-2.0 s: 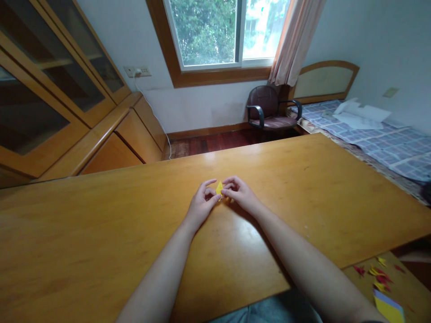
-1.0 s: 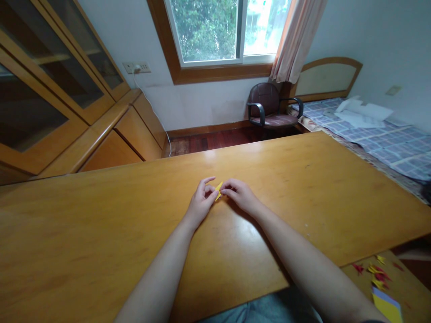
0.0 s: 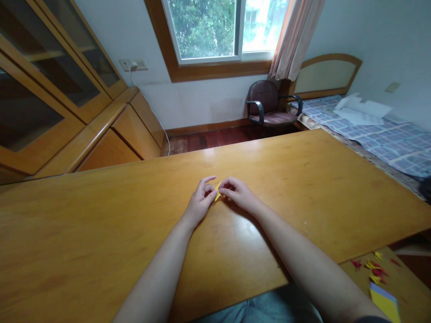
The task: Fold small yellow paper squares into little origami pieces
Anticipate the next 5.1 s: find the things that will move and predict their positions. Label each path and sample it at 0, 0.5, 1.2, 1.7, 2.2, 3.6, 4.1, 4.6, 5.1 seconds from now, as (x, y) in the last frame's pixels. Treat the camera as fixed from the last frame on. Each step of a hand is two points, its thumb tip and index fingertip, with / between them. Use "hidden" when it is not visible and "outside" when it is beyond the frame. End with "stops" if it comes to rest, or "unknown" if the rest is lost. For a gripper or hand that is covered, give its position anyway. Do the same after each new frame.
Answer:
left hand: (217, 192)/(216, 179) (219, 192)/(216, 179) (219, 191)/(214, 177) (220, 192)/(216, 178) (220, 192)/(215, 178) (220, 193)/(219, 195) (218, 191)/(219, 195) stops
right hand: (219, 190)/(220, 190) (219, 190)/(221, 188) (220, 189)/(223, 182) stops

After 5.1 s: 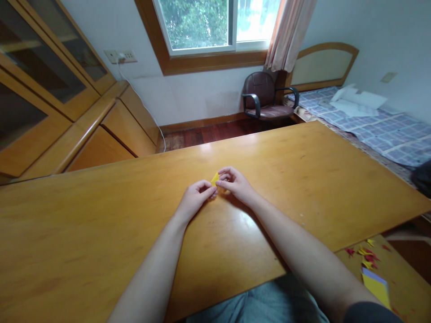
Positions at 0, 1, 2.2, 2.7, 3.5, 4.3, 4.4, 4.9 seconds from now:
left hand: (217, 188)/(214, 193) (216, 188)/(215, 192) (218, 189)/(214, 193) (218, 190)/(214, 195) (216, 187)/(213, 191) (211, 182)/(209, 185) stops
right hand: (216, 184)/(219, 175) (216, 183)/(220, 174) (217, 182)/(220, 173) (217, 182)/(219, 173) (219, 180)/(222, 168) (214, 183)/(216, 178) (214, 184)/(216, 179) (213, 184)/(215, 186)

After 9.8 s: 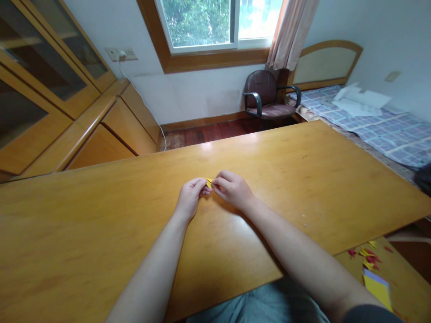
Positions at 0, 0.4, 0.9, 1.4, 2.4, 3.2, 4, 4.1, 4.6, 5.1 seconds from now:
right hand: (214, 185)/(214, 189) (214, 185)/(213, 189) (213, 183)/(214, 185) (214, 184)/(216, 185) (213, 184)/(216, 182) stops

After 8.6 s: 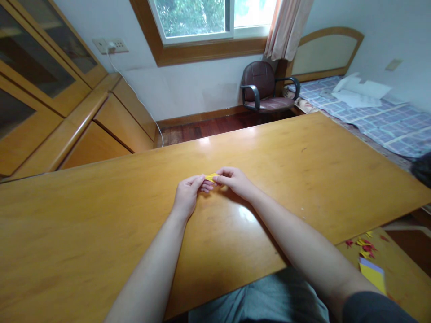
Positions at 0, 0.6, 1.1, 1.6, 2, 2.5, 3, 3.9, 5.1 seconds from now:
left hand: (206, 176)/(210, 183) (209, 179)/(209, 183) (209, 178)/(208, 182) (209, 178)/(208, 182) (211, 181)/(210, 186) stops

